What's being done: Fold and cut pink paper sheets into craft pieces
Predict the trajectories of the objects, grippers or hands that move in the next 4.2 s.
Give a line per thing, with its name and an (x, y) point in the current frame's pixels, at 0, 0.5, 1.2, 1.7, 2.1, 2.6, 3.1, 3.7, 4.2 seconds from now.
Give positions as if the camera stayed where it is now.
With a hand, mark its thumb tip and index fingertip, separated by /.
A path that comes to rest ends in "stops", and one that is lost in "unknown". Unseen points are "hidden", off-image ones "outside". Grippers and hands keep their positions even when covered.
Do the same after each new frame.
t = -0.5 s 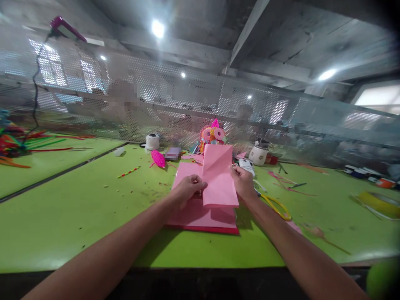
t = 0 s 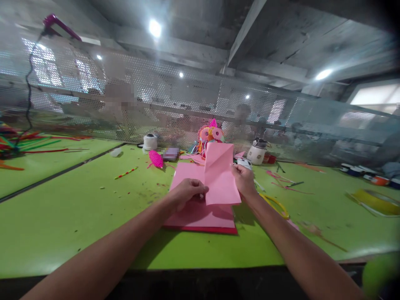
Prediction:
creased pink paper sheet: (221, 174) (222, 173) (220, 173) (204, 181) (204, 208) (206, 207) (205, 198) (208, 185) (214, 188)
right hand: (231, 165)/(233, 175) (233, 164)/(234, 174) (231, 164)/(232, 174) (221, 169)/(221, 174) (215, 180)/(210, 182) (215, 181)/(215, 188) (240, 150)/(242, 155) (219, 167)/(231, 181) (231, 157)/(239, 172)

